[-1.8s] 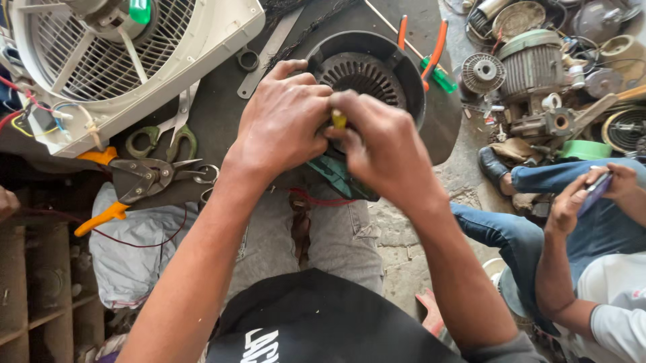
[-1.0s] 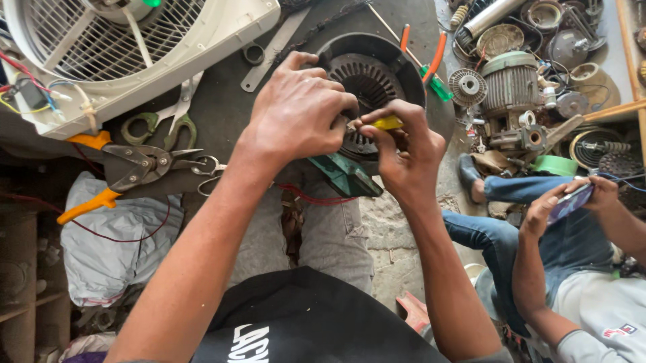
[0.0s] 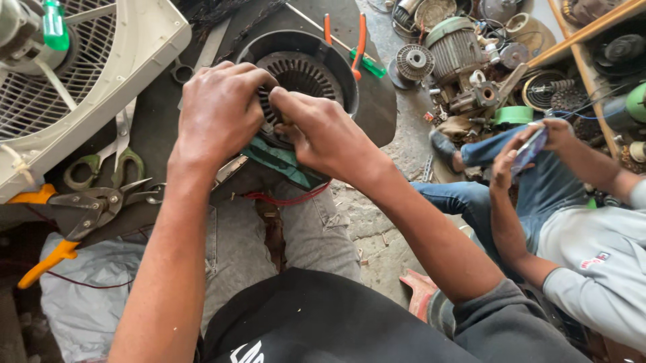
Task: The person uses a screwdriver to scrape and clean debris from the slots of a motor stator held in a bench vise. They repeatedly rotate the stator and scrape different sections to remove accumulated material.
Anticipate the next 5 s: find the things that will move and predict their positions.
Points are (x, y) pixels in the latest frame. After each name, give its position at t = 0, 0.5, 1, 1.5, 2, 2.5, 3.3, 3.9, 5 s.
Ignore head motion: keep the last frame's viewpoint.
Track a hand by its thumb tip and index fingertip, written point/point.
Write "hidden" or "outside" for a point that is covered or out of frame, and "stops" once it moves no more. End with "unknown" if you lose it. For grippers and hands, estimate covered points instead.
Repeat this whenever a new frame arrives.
yellow-handled screwdriver: (282, 114) (284, 114) (315, 95) (297, 119) (295, 108) (293, 96) (292, 108) (297, 103) (301, 94)
thin red wire: (288, 202) (288, 202) (288, 202) (288, 202) (280, 206) (290, 224) (295, 213) stops
left hand: (255, 92)/(271, 85) (253, 92)/(268, 82) (251, 100)/(268, 96) (249, 94)/(265, 89) (339, 218)/(333, 191) (351, 234)/(348, 220) (265, 56)/(256, 14) (257, 71)/(255, 23) (250, 68)/(254, 28)
right hand: (287, 127)/(277, 101) (286, 124)/(282, 96) (303, 106)/(312, 85) (295, 126)/(297, 109) (282, 116)/(268, 88) (286, 109)/(294, 81) (293, 118)/(296, 94) (289, 104)/(295, 84) (296, 100)/(297, 81)

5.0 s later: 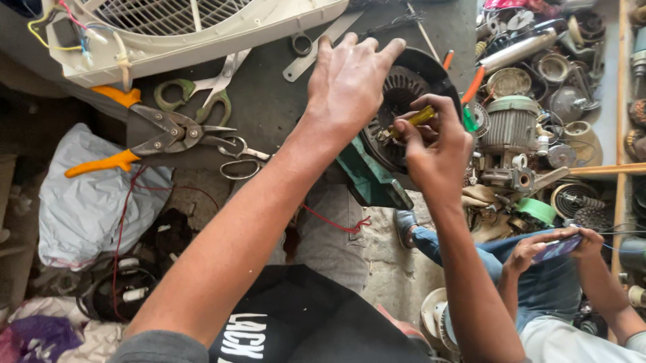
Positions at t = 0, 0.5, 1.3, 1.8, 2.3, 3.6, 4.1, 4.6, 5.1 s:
yellow-handled screwdriver: (412, 121) (415, 126) (404, 130) (431, 152) (408, 153) (416, 137) (382, 143) (435, 141) (385, 156)
left hand: (372, 74)/(396, 42) (375, 77)/(398, 50) (373, 81)/(397, 48) (376, 76)/(401, 43) (369, 75)/(389, 54) (377, 75)/(398, 46) (379, 73)/(399, 39) (376, 73)/(397, 48) (374, 72)/(396, 47)
right hand: (403, 125)/(416, 109) (406, 129)/(416, 115) (411, 119)/(410, 113) (466, 156)/(478, 145) (418, 149)/(431, 145) (437, 119)/(443, 121) (387, 145)/(395, 140) (464, 134)/(467, 135) (385, 162)/(394, 152)

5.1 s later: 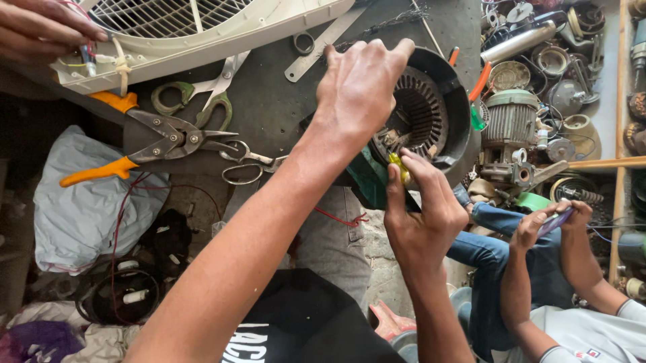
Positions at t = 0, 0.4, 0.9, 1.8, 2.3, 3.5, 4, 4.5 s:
yellow-handled screwdriver: (397, 162) (404, 160) (452, 217) (470, 256) (457, 256) (460, 247) (456, 255) (463, 254)
motor stator in teal housing: (408, 112) (414, 113) (424, 121) (416, 110) (398, 106) (411, 131) (411, 121) (411, 121)
left hand: (381, 74)/(404, 48) (387, 70)/(411, 43) (395, 143)/(400, 132) (398, 129)/(376, 109) (382, 125)/(378, 92) (392, 150)/(382, 121) (365, 135)/(374, 132) (387, 130)/(393, 118)
right hand: (396, 169)/(407, 159) (405, 161)/(416, 153) (476, 225)/(478, 220) (490, 261)/(491, 255) (469, 260)/(471, 252) (469, 250)/(475, 244) (460, 258)/(469, 254) (469, 259)/(478, 253)

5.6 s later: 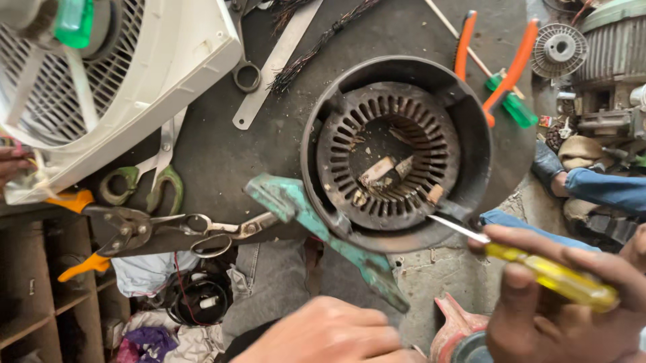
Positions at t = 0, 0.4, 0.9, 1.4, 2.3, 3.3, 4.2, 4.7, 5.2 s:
yellow-handled screwdriver: (502, 251) (415, 225) (421, 239) (401, 199) (374, 225) (365, 204) (386, 227) (374, 236) (338, 234)
motor stator in teal housing: (394, 154) (394, 154) (411, 152) (419, 171) (376, 188) (373, 197) (370, 204) (366, 201) (362, 209)
left hand: outside/(401, 354) (360, 197)/(359, 172) (351, 202)/(357, 189) (345, 199)/(355, 184) (322, 155)/(338, 130) (324, 152)/(328, 128) (318, 152)/(327, 130) (328, 149)/(330, 133) (324, 149)/(329, 136)
right hand: (511, 257)/(575, 249) (418, 229)/(458, 222) (418, 234)/(441, 242) (400, 208)/(390, 188) (403, 206)/(379, 186) (381, 195)/(369, 171) (409, 230)/(415, 217) (404, 239)/(390, 224) (360, 238)/(335, 218)

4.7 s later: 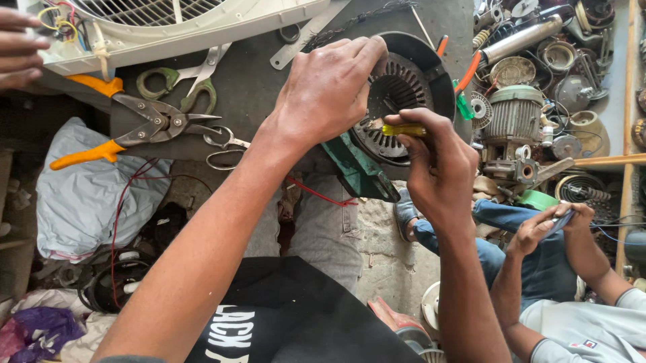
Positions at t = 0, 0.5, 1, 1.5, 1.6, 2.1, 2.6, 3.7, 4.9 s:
yellow-handled screwdriver: (390, 129) (364, 129) (438, 108) (457, 171) (462, 177) (463, 181) (458, 216) (461, 239) (437, 165)
motor stator in teal housing: (392, 101) (392, 99) (398, 98) (417, 100) stops
left hand: (363, 78)/(370, 63) (363, 74)/(371, 63) (366, 80)/(373, 72) (363, 131)/(375, 119) (365, 129)/(379, 122) (380, 120)/(383, 125) (368, 119)/(382, 121) (373, 124)/(374, 106) (369, 288)/(371, 282)
right hand: (406, 136)/(406, 112) (376, 138)/(369, 112) (465, 94)/(465, 83) (487, 173)/(491, 164) (494, 181)/(496, 172) (499, 185)/(500, 176) (491, 219)/(493, 202) (482, 244)/(490, 225) (466, 157)/(472, 156)

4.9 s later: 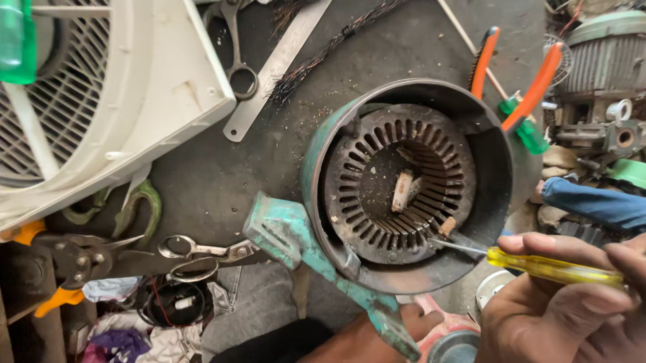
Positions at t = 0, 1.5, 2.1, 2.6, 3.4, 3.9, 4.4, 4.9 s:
yellow-handled screwdriver: (502, 258) (431, 184) (394, 252) (374, 269) (421, 209) (475, 173) (528, 130) (502, 131)
motor stator in teal housing: (404, 187) (392, 172) (383, 223) (366, 176) (394, 184) (429, 209) (415, 185) (410, 157)
left hand: (414, 337)/(417, 327) (311, 169)/(301, 151) (252, 244)/(244, 238) (289, 173)/(297, 140) (300, 215)/(319, 182) (333, 238)/(330, 223) (320, 205)/(314, 200) (330, 173)/(322, 172)
right hand: (556, 267)/(570, 241) (470, 200)/(463, 171) (429, 235)/(423, 225) (425, 250)/(422, 246) (441, 213)/(433, 195) (412, 164)/(433, 141) (481, 155)/(513, 141) (512, 133)/(563, 126)

